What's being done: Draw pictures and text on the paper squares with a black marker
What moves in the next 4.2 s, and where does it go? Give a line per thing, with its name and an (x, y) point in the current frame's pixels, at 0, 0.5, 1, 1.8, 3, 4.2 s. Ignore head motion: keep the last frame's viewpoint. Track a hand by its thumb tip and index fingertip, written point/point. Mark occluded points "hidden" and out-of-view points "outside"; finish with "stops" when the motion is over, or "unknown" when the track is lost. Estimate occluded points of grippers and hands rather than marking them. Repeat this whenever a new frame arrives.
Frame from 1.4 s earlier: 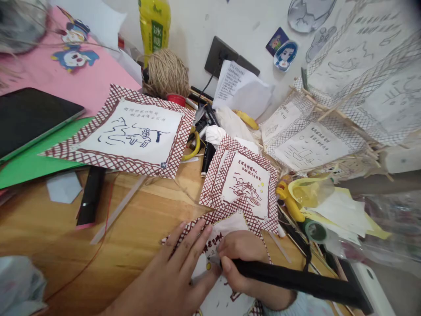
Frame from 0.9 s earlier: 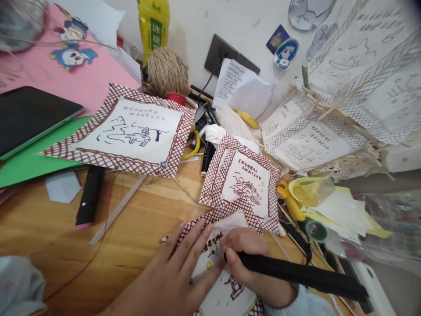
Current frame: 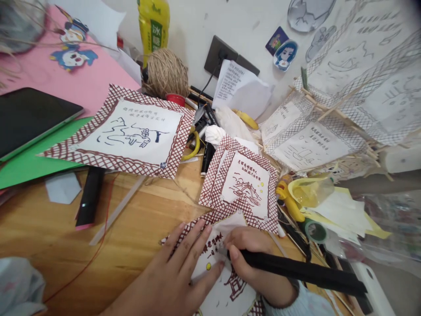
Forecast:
black marker: (295, 269) (294, 268) (292, 262) (294, 263) (297, 258) (295, 248)
left hand: outside/(223, 262) (202, 308)/(223, 262) outside/(223, 261) outside/(222, 263) outside/(222, 265) (199, 307)/(223, 264)
right hand: (226, 242)/(225, 258) (227, 241)/(227, 260) (231, 241)/(233, 261) (231, 236)/(231, 256) (237, 233)/(235, 248) (238, 228)/(238, 244)

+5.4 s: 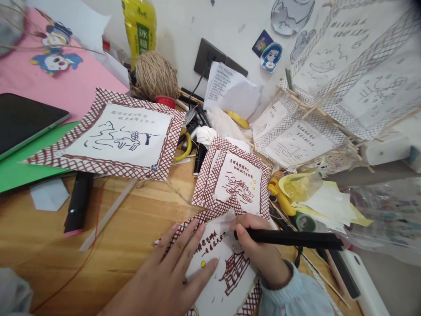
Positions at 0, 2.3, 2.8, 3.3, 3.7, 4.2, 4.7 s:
black marker: (285, 238) (300, 228) (276, 227) (275, 188) (273, 188) (302, 221) (191, 162)
red-bordered paper square with pagoda drawing: (218, 270) (224, 213) (223, 214) (238, 182) (237, 180) (246, 187) (249, 191)
red-bordered paper square with mountain drawing: (124, 136) (124, 136) (124, 136) (124, 136) (123, 135) (121, 130) (141, 146)
left hand: (192, 297)/(217, 261) (199, 277)/(206, 270) unknown
right hand: (235, 223)/(232, 238) (290, 200)/(292, 187) (263, 199)/(268, 185) (279, 174)/(285, 167) (282, 173)/(287, 168) (315, 186)/(303, 176) (183, 151)/(200, 141)

